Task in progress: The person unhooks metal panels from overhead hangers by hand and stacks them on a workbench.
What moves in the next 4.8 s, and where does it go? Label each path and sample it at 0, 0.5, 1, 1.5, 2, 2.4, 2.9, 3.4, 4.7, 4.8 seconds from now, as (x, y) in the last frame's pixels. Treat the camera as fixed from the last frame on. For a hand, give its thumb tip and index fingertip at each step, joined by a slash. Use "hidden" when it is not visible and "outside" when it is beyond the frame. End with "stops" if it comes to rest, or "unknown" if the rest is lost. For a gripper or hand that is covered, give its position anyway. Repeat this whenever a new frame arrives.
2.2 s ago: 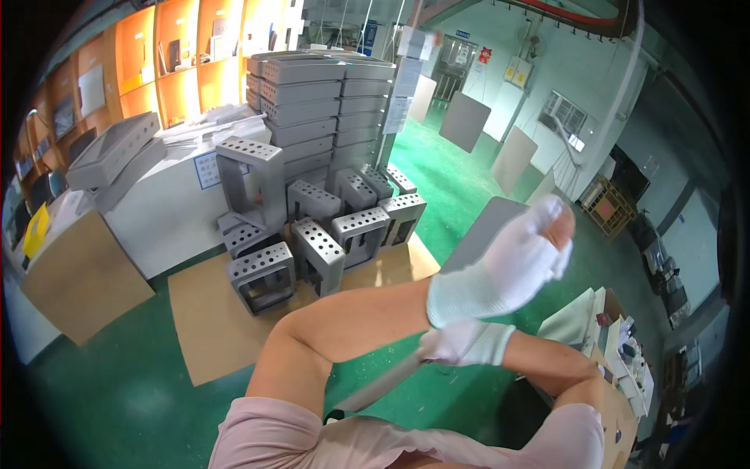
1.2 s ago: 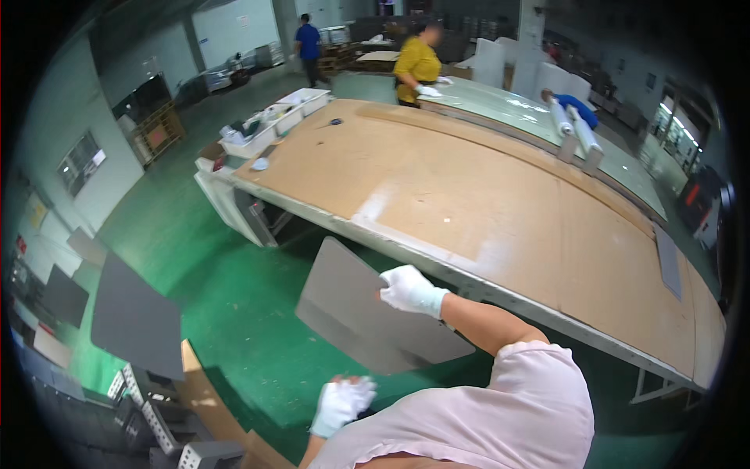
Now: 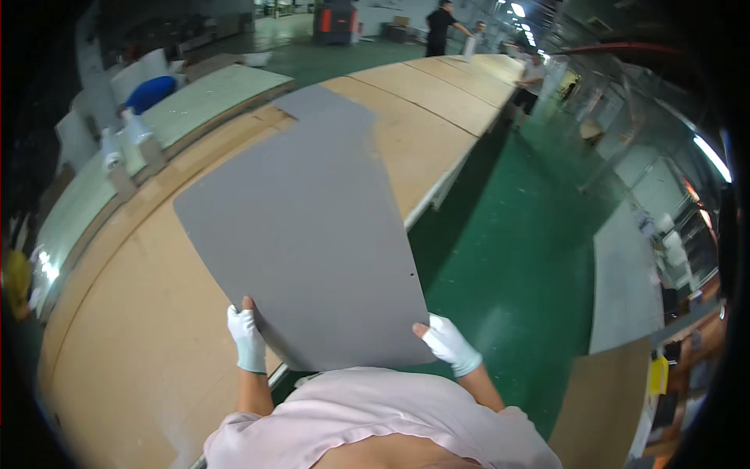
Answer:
gray metal panel: (311, 246) (402, 204) (384, 174) (368, 160) (326, 118) (321, 107) stops
left hand: (246, 297)/(250, 304) (330, 216)/(329, 213) (329, 194)/(327, 194) (324, 177)/(327, 181) (297, 127)/(298, 133) (314, 144)/(316, 143) (370, 238)/(365, 243) (338, 346)/(330, 348) unknown
right hand: (417, 328)/(411, 323) (460, 264)/(458, 263) (442, 215)/(440, 215) (423, 171)/(419, 171) (368, 113)/(371, 114) (357, 125)/(352, 124) (370, 227)/(368, 232) (318, 328)/(323, 323) outside outside

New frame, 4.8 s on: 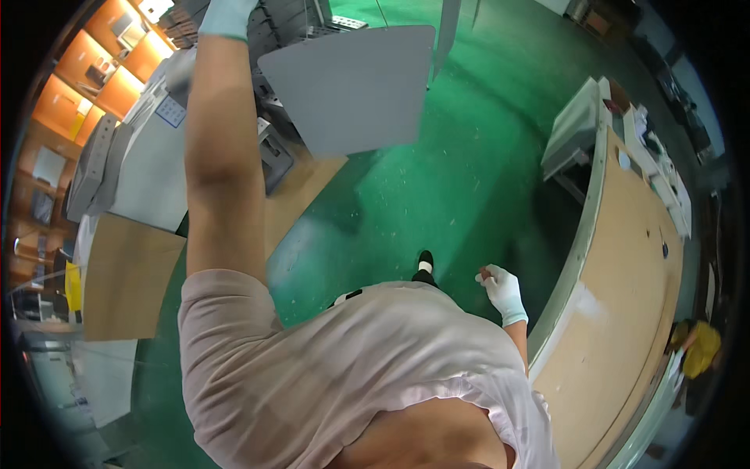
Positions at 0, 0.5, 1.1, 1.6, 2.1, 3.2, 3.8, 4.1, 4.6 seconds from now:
gray metal panel: (354, 90) (354, 90) (344, 99) (381, 123) (493, 113) (628, 147) (646, 304) (649, 323) (658, 323)
left hand: outside outside outside outside (448, 170)/(456, 190) (579, 147)/(581, 155) (634, 257)/(631, 255) (645, 286)/(644, 284) (637, 280)/(636, 281)
right hand: (489, 274)/(483, 273) (382, 86)/(378, 76) (369, 70)/(368, 68) (421, 110)/(415, 103) (528, 102)/(537, 108) (635, 242)/(646, 226) (606, 359)/(599, 357) (612, 367)/(608, 367) (609, 380)/(606, 385)

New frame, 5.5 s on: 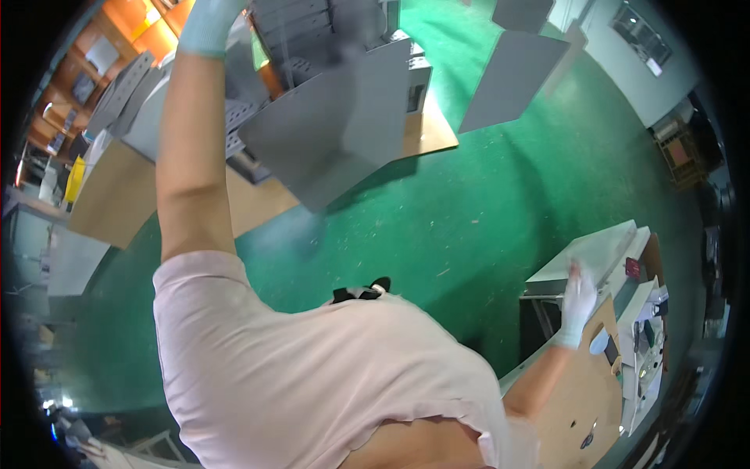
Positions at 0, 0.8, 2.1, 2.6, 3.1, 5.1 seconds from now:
gray metal panel: (334, 123) (353, 187) (502, 254) (585, 372) (519, 465) hidden
left hand: outside outside (407, 211)/(413, 208) (557, 331)/(561, 343) (557, 433)/(558, 427) outside
right hand: (575, 267)/(573, 262) (367, 117)/(362, 118) (542, 244)/(548, 256) outside outside (566, 359)/(564, 358)

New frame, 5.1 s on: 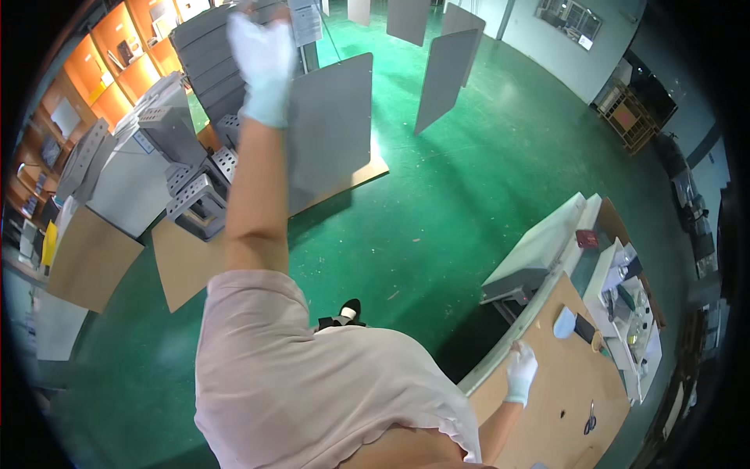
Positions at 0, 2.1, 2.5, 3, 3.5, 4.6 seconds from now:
gray metal panel: (328, 129) (421, 206) (524, 249) (566, 450) outside outside
left hand: (288, 14)/(269, 3) (337, 178)/(345, 184) (461, 282)/(481, 302) (548, 354)/(547, 356) (530, 458)/(532, 454) (507, 388)/(507, 389)
right hand: (514, 346)/(513, 345) (456, 194)/(465, 202) (530, 328)/(539, 323) outside outside (458, 438)/(451, 433)

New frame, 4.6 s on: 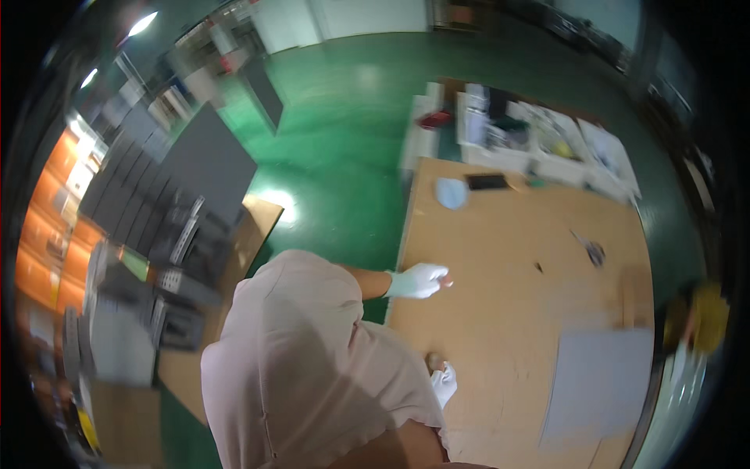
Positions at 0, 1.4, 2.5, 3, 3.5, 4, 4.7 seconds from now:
gray metal panel: (211, 162) (151, 180) (220, 190) (273, 183) (341, 189) (555, 405) (597, 411)
left hand: (442, 282)/(446, 283) (135, 105)/(138, 106) (126, 153)/(126, 145) (311, 225)/(341, 237) (357, 179)/(369, 180) (539, 315)/(551, 304) (610, 328)/(613, 326)
right hand: (445, 363)/(438, 363) (182, 170)/(175, 170) (257, 184)/(264, 184) (279, 222)/(283, 218) (332, 364)/(367, 306) (502, 457)/(502, 459) (567, 446)/(568, 451)

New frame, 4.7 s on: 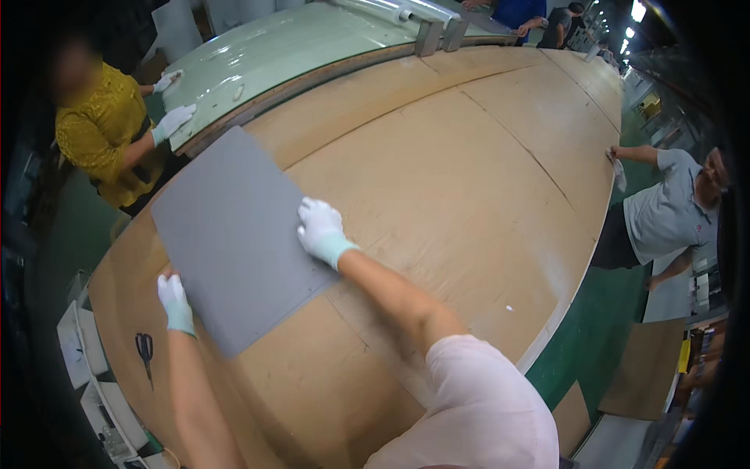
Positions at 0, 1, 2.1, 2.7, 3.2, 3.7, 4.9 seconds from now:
gray metal panel: (240, 238) hidden hidden hidden hidden (222, 222) (222, 222)
right hand: (301, 224)/(305, 214) outside unknown

